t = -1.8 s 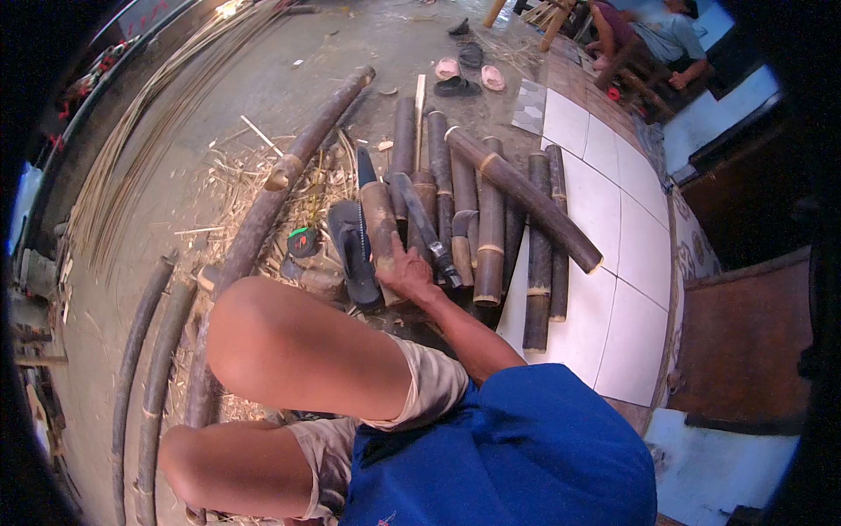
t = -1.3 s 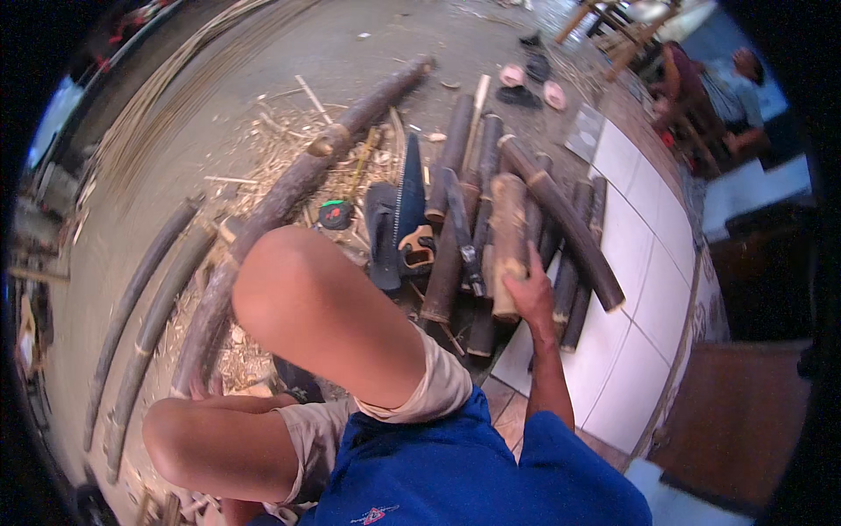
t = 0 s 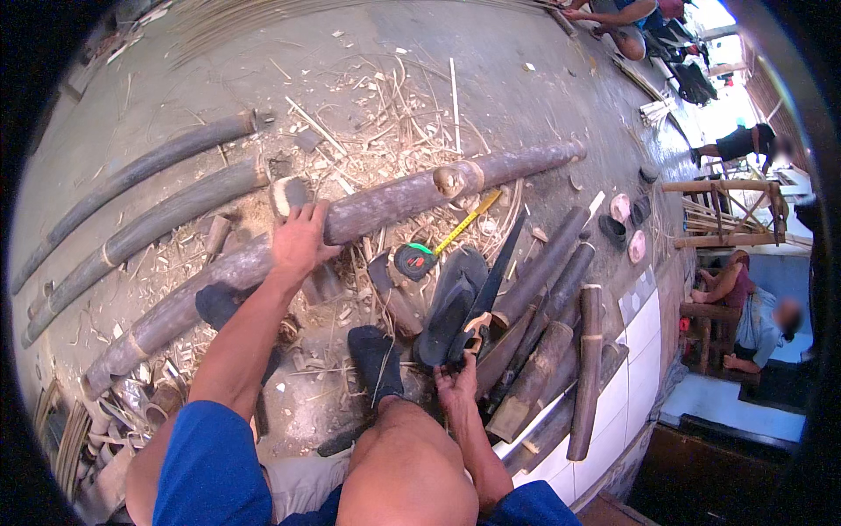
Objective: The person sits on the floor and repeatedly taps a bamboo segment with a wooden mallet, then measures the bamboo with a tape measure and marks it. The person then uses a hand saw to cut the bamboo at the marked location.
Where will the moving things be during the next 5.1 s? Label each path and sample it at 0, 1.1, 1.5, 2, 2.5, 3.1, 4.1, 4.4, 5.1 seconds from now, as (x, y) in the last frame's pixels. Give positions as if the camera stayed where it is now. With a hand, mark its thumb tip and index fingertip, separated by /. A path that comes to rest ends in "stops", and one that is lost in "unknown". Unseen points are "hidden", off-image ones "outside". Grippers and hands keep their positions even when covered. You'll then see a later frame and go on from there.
long dark bamboo pole: (365, 212) (369, 209) (382, 207) stops
hand saw with orange and black handle: (489, 292) (535, 267) (404, 275) (379, 254) (380, 248) (380, 254) (378, 250) (368, 226) (385, 262)
left hand: (334, 254)/(325, 204) (355, 216)/(325, 210) (355, 215)/(326, 210) (350, 219)/(322, 216) (352, 220)/(323, 216) (349, 251)/(330, 208) (350, 216)/(329, 216) stops
right hand: (465, 352)/(456, 354) (543, 360)/(528, 346) (423, 349)/(437, 309) (395, 320)/(410, 278) (393, 310)/(407, 273) (399, 315)/(411, 277) (392, 311)/(405, 271) (390, 300)/(403, 263) (406, 331)/(419, 292)

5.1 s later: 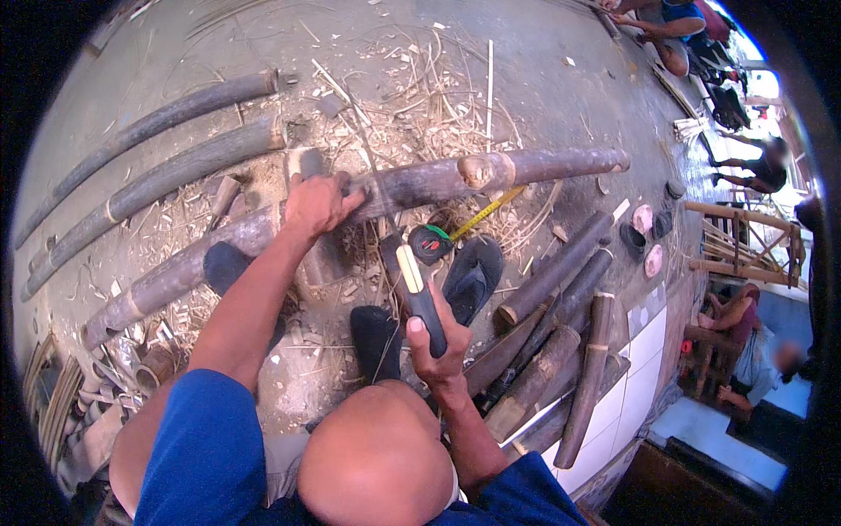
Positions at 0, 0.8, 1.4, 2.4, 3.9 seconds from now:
long dark bamboo pole: (399, 188) (400, 188) (397, 189) (397, 189) (359, 194)
hand saw with orange and black handle: (399, 242) (395, 270) (396, 273) (393, 265) (433, 253)
left hand: (362, 193)/(342, 185) (362, 194)/(342, 185) (354, 230)/(339, 187) (361, 230)/(344, 184) (274, 250)/(264, 200)
right hand: (412, 319)/(431, 279) (406, 336)/(427, 291) (407, 342)/(425, 300) (405, 338)/(422, 298) (464, 339)/(465, 303)

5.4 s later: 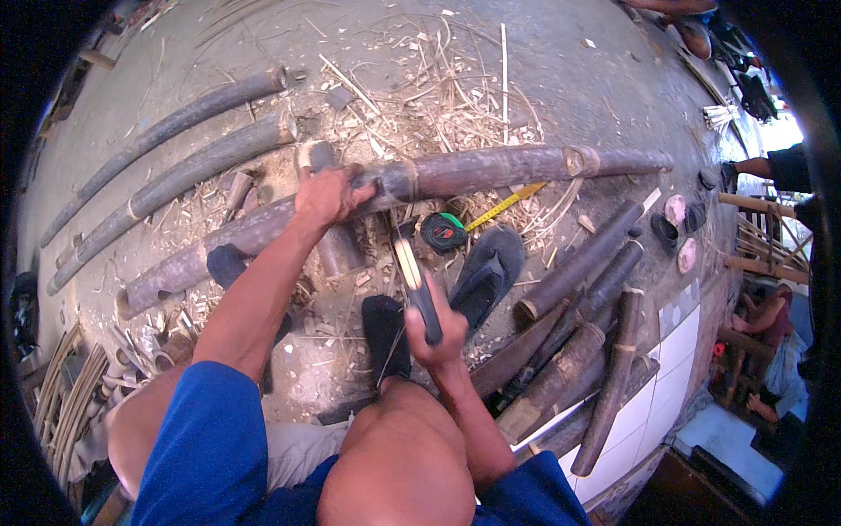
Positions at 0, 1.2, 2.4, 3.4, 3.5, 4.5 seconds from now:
hand saw with orange and black handle: (401, 242) (408, 257) (411, 270) (405, 283) (390, 234) (378, 194)
left hand: (376, 188)/(357, 168) (370, 221)/(356, 174) (371, 226)/(355, 178) (367, 193)/(354, 180) (367, 189)/(355, 174) (366, 223)/(351, 180)
right hand: (409, 311)/(427, 272) (417, 324)/(438, 284) (421, 340)/(440, 300) (415, 351)/(434, 313) (401, 299)/(419, 263) (394, 271)/(409, 237)

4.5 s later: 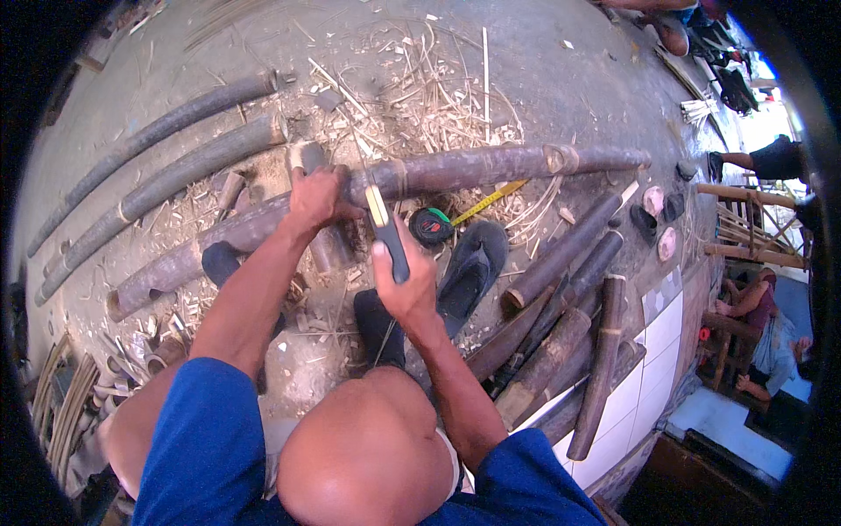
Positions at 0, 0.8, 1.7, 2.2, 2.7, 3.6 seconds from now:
long dark bamboo pole: (434, 172) (434, 173) (435, 174) (389, 183) (398, 176) (432, 168)
hand saw with orange and black handle: (371, 189) (379, 206) (380, 204) (430, 221) (429, 238) (408, 274)
left hand: (356, 220)/(341, 179) (358, 218)/(343, 181) (361, 221)/(343, 177) (287, 248)/(275, 188) (324, 229)/(307, 184) (361, 186)/(344, 173)
right hand: (387, 262)/(400, 230) (394, 280)/(406, 249) (390, 274)/(405, 242) (458, 304)/(465, 271) (454, 323)/(464, 290) (425, 344)/(440, 308)

